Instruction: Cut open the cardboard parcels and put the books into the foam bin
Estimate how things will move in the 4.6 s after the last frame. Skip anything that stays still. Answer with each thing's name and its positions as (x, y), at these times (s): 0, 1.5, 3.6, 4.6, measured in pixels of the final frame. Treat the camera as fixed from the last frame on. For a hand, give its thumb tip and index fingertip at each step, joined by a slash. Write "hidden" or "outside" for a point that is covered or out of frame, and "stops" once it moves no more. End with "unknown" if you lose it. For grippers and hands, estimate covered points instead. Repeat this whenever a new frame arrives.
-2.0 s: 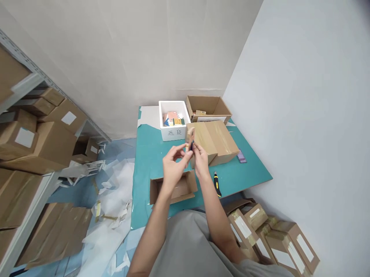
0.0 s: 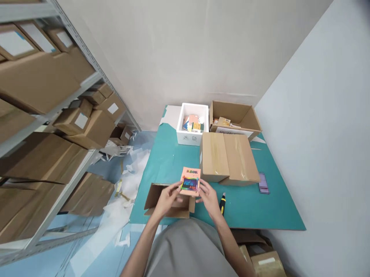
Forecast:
small pink book: (190, 182) (190, 119) stops
empty cardboard box: (169, 201) hidden (185, 191) (188, 182)
right hand: (197, 187)/(196, 177) (198, 217)/(196, 214) (203, 206)/(203, 213) (225, 205)/(222, 199)

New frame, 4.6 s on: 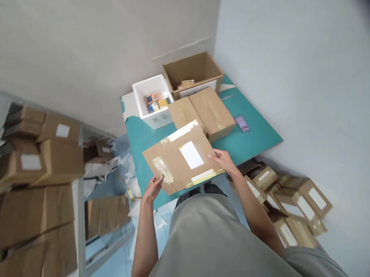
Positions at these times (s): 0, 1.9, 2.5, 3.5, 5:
empty cardboard box: (182, 157) outside outside hidden hidden
long taped cardboard parcel: (184, 114) (184, 114) (184, 114) (184, 114) (188, 160)
left hand: (164, 176)/(163, 172) outside outside (182, 159)/(184, 154) (170, 200)/(167, 192)

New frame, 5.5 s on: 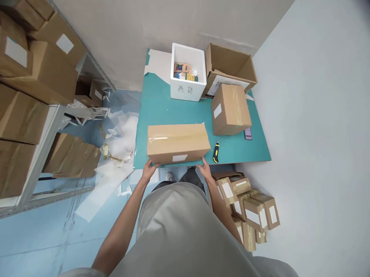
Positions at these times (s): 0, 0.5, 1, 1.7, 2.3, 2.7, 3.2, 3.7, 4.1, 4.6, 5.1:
long taped cardboard parcel: (178, 143) (180, 139) (179, 140) (182, 137) (182, 137) (181, 140) (188, 138) (195, 137) (188, 139) (177, 142) (162, 136)
left hand: (159, 163)/(158, 159) (156, 154)/(156, 150) (156, 160)/(155, 158) (154, 138)/(154, 136) (161, 152)/(159, 149) (159, 143)/(159, 141) (173, 148)/(168, 139) (204, 161)/(198, 147) (173, 153)/(170, 145) (152, 151)/(152, 150) (134, 152)/(136, 155)
right hand: (197, 162)/(199, 155) (202, 156)/(204, 150) (199, 162)/(197, 162) (210, 143)/(210, 140) (200, 153)/(201, 149) (203, 149)/(206, 143) (211, 149)/(213, 145) (219, 148)/(214, 150) (213, 150)/(209, 152) (200, 152)/(203, 149) (152, 160)/(162, 143)

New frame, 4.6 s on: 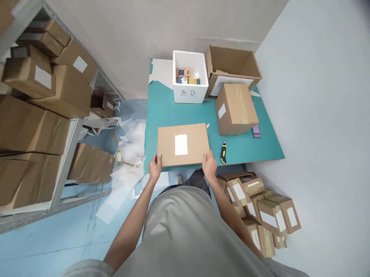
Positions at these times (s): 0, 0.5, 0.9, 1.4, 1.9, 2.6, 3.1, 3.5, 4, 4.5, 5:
long taped cardboard parcel: (183, 145) (169, 140) (175, 142) (184, 138) (185, 129) (185, 129) (185, 129) (185, 129) (181, 128) (190, 130) (190, 137)
wide taped cardboard parcel: (236, 109) (236, 109) (236, 109) (236, 109) (236, 109) (244, 107) stops
yellow and black utility knife: (223, 152) (223, 152) (223, 152) (223, 152) (223, 152) (223, 152) (224, 149) (216, 144) (205, 147) (220, 138) (221, 140)
left hand: (160, 155)/(160, 155) (143, 158)/(146, 160) (148, 157)/(150, 156) (163, 145)/(162, 144) (199, 128)/(194, 122) (241, 125)/(240, 114) (191, 134)/(185, 127) (163, 151)/(158, 148) (165, 146)/(158, 138) (164, 140)/(162, 134) (156, 143)/(150, 137)
right hand: (206, 154)/(209, 150) (159, 165)/(168, 148) (186, 162)/(191, 148) (208, 148)/(206, 142) (235, 123)/(234, 119) (264, 118)/(263, 118) (221, 149)/(223, 146) (214, 140)/(213, 141) (205, 142)/(205, 144) (221, 134)/(220, 133) (221, 134)/(221, 135)

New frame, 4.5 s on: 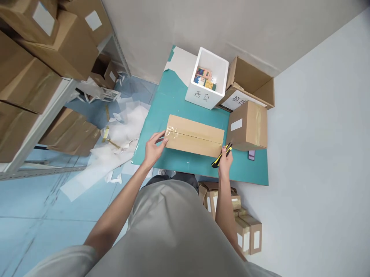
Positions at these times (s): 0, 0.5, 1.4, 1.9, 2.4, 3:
long taped cardboard parcel: (195, 136) (192, 142) (189, 140) (187, 139) (187, 139) (193, 141)
yellow and black utility knife: (222, 155) (224, 157) (180, 139) (176, 137) (196, 140) (210, 141)
left hand: (167, 139)/(166, 132) (158, 140)/(152, 130) (169, 143)/(168, 131) (169, 143)/(168, 132) (168, 142)/(168, 132) (184, 133)/(182, 123)
right hand: (224, 150)/(222, 148) (224, 150)/(223, 150) (177, 143)/(176, 138) (174, 139)/(173, 136) (193, 142)/(194, 140) (207, 141)/(204, 142)

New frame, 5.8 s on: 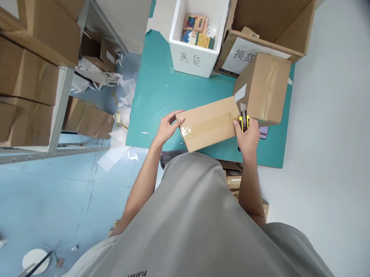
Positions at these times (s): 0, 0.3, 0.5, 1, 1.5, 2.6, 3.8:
long taped cardboard parcel: (209, 123) (209, 123) (208, 123) (206, 123) (206, 124) (178, 128) (174, 127)
yellow and black utility knife: (244, 123) (215, 137) (194, 148) (185, 140) (183, 144) (216, 127) (208, 127)
left hand: (184, 119)/(184, 112) (184, 119)/(184, 112) (184, 119)/(184, 112) (184, 119)/(184, 113) (183, 119)/(183, 112) (151, 116)/(147, 110) (204, 129)/(204, 118)

